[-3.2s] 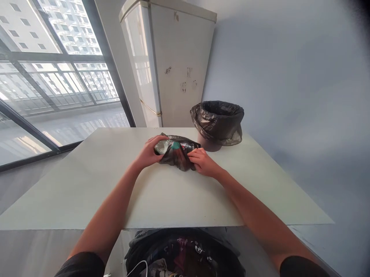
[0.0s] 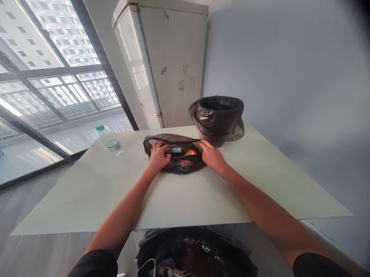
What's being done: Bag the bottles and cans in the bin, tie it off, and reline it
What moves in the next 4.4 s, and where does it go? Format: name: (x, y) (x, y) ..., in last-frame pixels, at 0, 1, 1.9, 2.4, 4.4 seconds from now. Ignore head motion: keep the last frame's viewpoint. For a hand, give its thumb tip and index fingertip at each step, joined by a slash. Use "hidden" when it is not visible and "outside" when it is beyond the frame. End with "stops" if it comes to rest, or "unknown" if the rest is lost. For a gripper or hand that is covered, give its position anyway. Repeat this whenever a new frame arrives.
loose black plastic bag: (176, 155) (176, 159) (176, 163) (176, 164) (176, 158)
clear bottle with green cap: (176, 150) (176, 150) (173, 152) (157, 141) (93, 165)
left hand: (167, 154)/(171, 149) (165, 158)/(169, 142) (170, 158)/(174, 143) (164, 144)/(160, 136) (108, 167)/(81, 168)
right hand: (206, 152)/(197, 145) (194, 150)/(191, 141) (190, 156)/(182, 151) (188, 166)/(183, 156) (193, 162)/(190, 159)

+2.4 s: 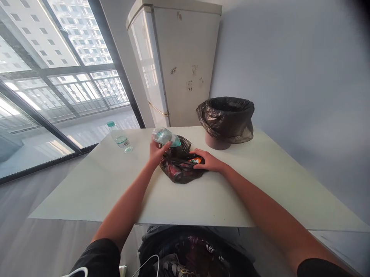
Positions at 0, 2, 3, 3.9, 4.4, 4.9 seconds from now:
loose black plastic bag: (182, 163) (181, 156) (186, 155) (186, 156) (189, 164) (188, 160)
clear bottle with green cap: (165, 138) (103, 158) (103, 155) stops
orange soda can: (197, 161) hidden (198, 157) (200, 163) (198, 155) (164, 136)
left hand: (171, 142)/(167, 134) (116, 162)/(92, 161) (183, 157)/(182, 159) (184, 161)/(186, 160) (186, 164)/(187, 153) (167, 146)/(156, 137)
right hand: (193, 165)/(189, 155) (199, 162)/(195, 158) (197, 160)/(199, 161) (198, 169)/(196, 160) (195, 166)/(197, 145) (196, 161)/(193, 148)

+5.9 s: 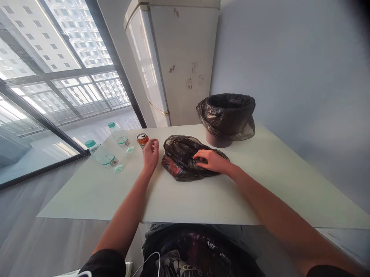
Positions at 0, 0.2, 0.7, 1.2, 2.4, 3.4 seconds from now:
loose black plastic bag: (186, 158) (190, 159) (194, 160) (193, 160) (194, 160) (187, 158)
orange soda can: (171, 166) hidden hidden hidden (175, 149) (137, 157)
left hand: (157, 141)/(159, 142) (178, 152)/(178, 153) (166, 144)/(166, 154) (165, 145)/(165, 152) (177, 156)/(166, 140) (144, 155)/(130, 148)
right hand: (197, 164)/(193, 160) (194, 169)/(192, 164) (188, 170)/(186, 165) (190, 176)/(176, 164) (194, 161)/(188, 147) (199, 160)/(191, 160)

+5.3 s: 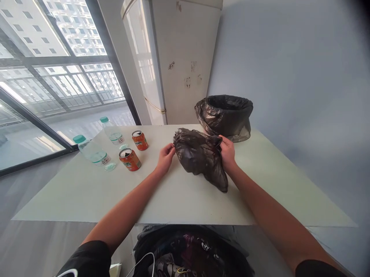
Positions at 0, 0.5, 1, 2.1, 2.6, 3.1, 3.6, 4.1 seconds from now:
loose black plastic bag: (199, 155) (193, 162) (207, 178) (196, 176) (209, 150) (209, 150) (194, 155) (186, 155)
left hand: (178, 147)/(176, 153) (174, 144)/(168, 147) (191, 159)/(185, 155) (194, 168)/(193, 163) (178, 161)/(179, 161) (171, 157)/(172, 147) (198, 169)/(195, 151) (182, 164)/(186, 156)
right hand: (216, 141)/(217, 145) (214, 149)/(207, 143) (193, 157)/(189, 151) (194, 179)/(188, 150) (240, 132)/(232, 145) (248, 128)/(242, 143) (195, 157)/(189, 152) (201, 163)/(198, 147)

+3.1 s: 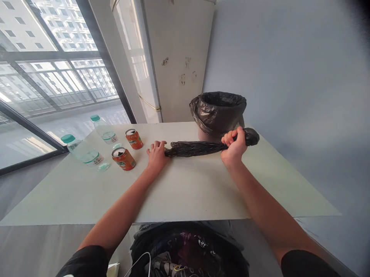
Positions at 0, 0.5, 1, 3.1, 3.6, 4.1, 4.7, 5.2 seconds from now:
loose black plastic bag: (203, 147) (189, 152) (181, 153) (182, 160) (198, 160) (221, 149) (217, 148) (208, 153)
left hand: (166, 155)/(167, 145) (193, 167)/(190, 149) (177, 162)/(181, 154) (186, 159)/(188, 160) (180, 156)/(185, 157) (179, 156)/(184, 159) (190, 167)/(189, 169) (195, 161)/(189, 172)
right hand: (241, 125)/(236, 139) (190, 154)/(183, 150) (195, 161)/(192, 144) (189, 177)/(177, 159) unknown

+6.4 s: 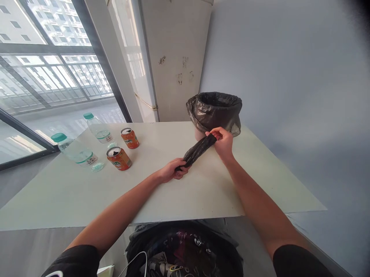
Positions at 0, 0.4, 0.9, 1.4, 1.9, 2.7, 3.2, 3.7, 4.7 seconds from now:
loose black plastic bag: (197, 150) (197, 142) (200, 146) (199, 157) (200, 157) (196, 146) (189, 155) (186, 163) (185, 160)
left hand: (189, 163)/(184, 168) (184, 153)/(178, 161) (193, 165)/(186, 172) (193, 166)/(186, 172) (192, 167)/(183, 172) (191, 161)/(185, 168) (190, 160)/(185, 168) (187, 165)/(189, 171) (186, 159)/(187, 167)
right hand: (207, 133)/(211, 134) (210, 136)/(212, 125) (192, 145)/(188, 147) (214, 128)/(212, 143) (215, 127)/(219, 142) (192, 142)/(184, 148) (190, 146)/(191, 152) (187, 150)/(187, 153) (187, 147)/(184, 151)

